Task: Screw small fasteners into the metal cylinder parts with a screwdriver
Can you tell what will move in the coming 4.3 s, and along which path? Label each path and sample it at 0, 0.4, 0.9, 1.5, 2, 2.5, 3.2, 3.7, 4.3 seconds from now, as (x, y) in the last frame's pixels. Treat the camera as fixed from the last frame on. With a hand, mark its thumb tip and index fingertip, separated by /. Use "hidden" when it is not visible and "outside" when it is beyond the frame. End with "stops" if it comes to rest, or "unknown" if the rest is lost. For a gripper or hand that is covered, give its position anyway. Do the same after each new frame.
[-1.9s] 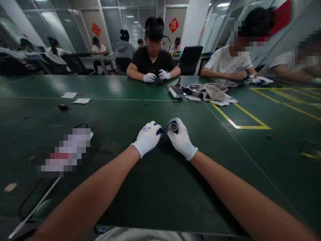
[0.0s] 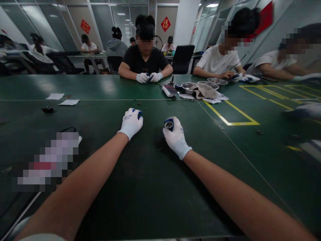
dark metal cylinder with shaft: (169, 125) (167, 127) (164, 127) (164, 126) (182, 123) (165, 124) (148, 116) (151, 117) (151, 117)
left hand: (142, 117)/(142, 114) (138, 99)/(133, 94) (151, 99)/(147, 96) (156, 108)/(155, 106) (171, 134)/(174, 129) (164, 133)/(164, 119) (150, 122)/(149, 115) (153, 123)/(152, 116) (154, 123)/(152, 116)
right hand: (165, 129)/(166, 123) (163, 130)/(163, 126) (161, 129)/(161, 126) (162, 129)/(161, 125) (175, 123)/(178, 120) (159, 126)/(162, 118) (156, 140)/(157, 139) (173, 142)/(167, 141) (174, 141)/(171, 139)

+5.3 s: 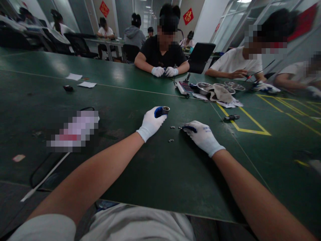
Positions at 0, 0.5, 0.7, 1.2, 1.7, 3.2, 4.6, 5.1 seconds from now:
left hand: (166, 116)/(165, 109) (166, 116)/(165, 110) (166, 116)/(165, 110) (166, 116)/(165, 110) (166, 117)/(165, 111) (167, 117)/(165, 111) (156, 114)/(160, 108) (151, 111)/(155, 104)
right hand: (185, 130)/(181, 128) (184, 130)/(179, 130) (187, 131)/(180, 129) (186, 130)/(183, 129) (186, 130)/(181, 126) (180, 128)/(177, 127) (261, 134)/(263, 139) (230, 119)/(238, 114)

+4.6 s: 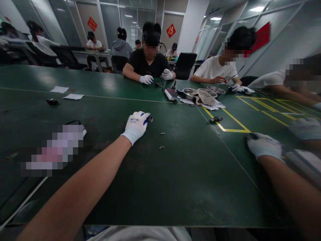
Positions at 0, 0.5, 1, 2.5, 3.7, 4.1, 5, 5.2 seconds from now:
dark metal cylinder with shaft: (149, 118) (150, 118) (160, 95) stops
dark metal cylinder with shaft: (216, 120) (217, 120) (216, 118) (173, 124) (176, 121) (174, 123) (181, 119) (181, 119)
small metal nut: hidden hidden hidden hidden (153, 115) (162, 117) (141, 100) (136, 96)
left hand: (146, 122)/(150, 116) (141, 120)/(144, 112) (153, 126)/(157, 123) (164, 127)/(161, 128) (151, 116)/(152, 118) (165, 120)/(163, 118) unknown
right hand: (244, 133)/(246, 137) (215, 121)/(222, 116) (212, 116)/(216, 118) (170, 120)/(174, 122) (177, 118)/(180, 123) (169, 120)/(173, 123) (176, 117)/(178, 118) (178, 117)/(182, 115)

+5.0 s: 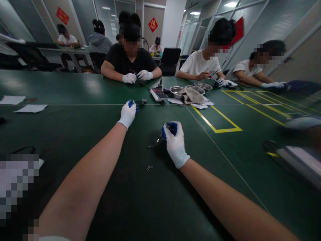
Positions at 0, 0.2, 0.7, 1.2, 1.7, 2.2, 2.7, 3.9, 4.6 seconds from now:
dark metal cylinder with shaft: (169, 130) (170, 129) (168, 132) (168, 137) (159, 140) (156, 143) (156, 148) (162, 139) (159, 143)
small metal fastener: (150, 147) (150, 147) (151, 147) (149, 147) (145, 140) (150, 141) hidden hidden hidden
small metal nut: (110, 117) (103, 112) stops
right hand: (164, 125)/(167, 125) (167, 125)/(171, 121) (162, 131)/(165, 123) (160, 136)/(164, 122) (149, 143)/(156, 126) (147, 146)/(150, 145) (148, 152)/(151, 150) (158, 142)/(158, 141) (156, 147)/(156, 145)

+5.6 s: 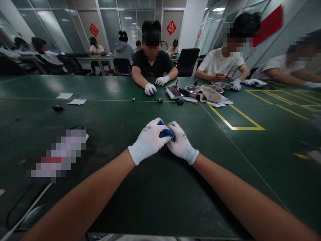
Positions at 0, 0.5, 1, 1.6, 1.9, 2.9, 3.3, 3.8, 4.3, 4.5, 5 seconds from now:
dark metal cylinder with shaft: (172, 135) (170, 135) (175, 130) (174, 132) (172, 134) (170, 130) (168, 128) (151, 118) (149, 120) (150, 120) (147, 118)
left hand: (170, 136)/(169, 137) (169, 135)/(168, 136) (166, 139)/(166, 136) (168, 132)/(171, 127) (168, 136)/(171, 135) (170, 137)/(168, 127) (169, 134)/(168, 124) (152, 120)/(152, 114) (150, 119)/(150, 117) (152, 119)/(151, 117) (149, 117)/(149, 116)
right hand: (165, 138)/(167, 137) (165, 139)/(167, 137) (171, 134)/(170, 131) (169, 136)/(170, 133) (166, 137)/(168, 137) (165, 134)/(169, 116) (165, 133)/(171, 112) (164, 123)/(163, 117) (146, 106)/(149, 98) (145, 105)/(145, 102) (156, 132)/(150, 125)

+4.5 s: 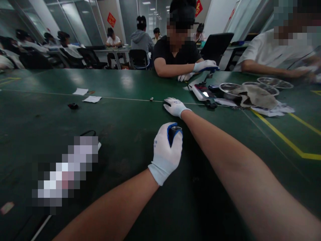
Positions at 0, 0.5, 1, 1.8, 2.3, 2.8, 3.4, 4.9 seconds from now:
dark metal cylinder with shaft: (175, 131) (169, 127) (157, 124) (161, 125) (162, 125) (163, 126) stops
small metal fastener: (176, 107) (176, 107) (176, 107) (182, 144) (184, 141) stops
left hand: (178, 130)/(177, 127) (173, 126)/(172, 124) (157, 122)/(159, 122) (163, 123)/(164, 124) (164, 123)/(165, 126) (165, 123)/(166, 126) stops
right hand: (163, 105)/(163, 100) (179, 142)/(171, 133) (173, 111)/(168, 109) (185, 142)/(176, 134) (185, 142)/(183, 140) (195, 142)/(193, 141) (193, 143)/(190, 141) (190, 143)/(188, 142)

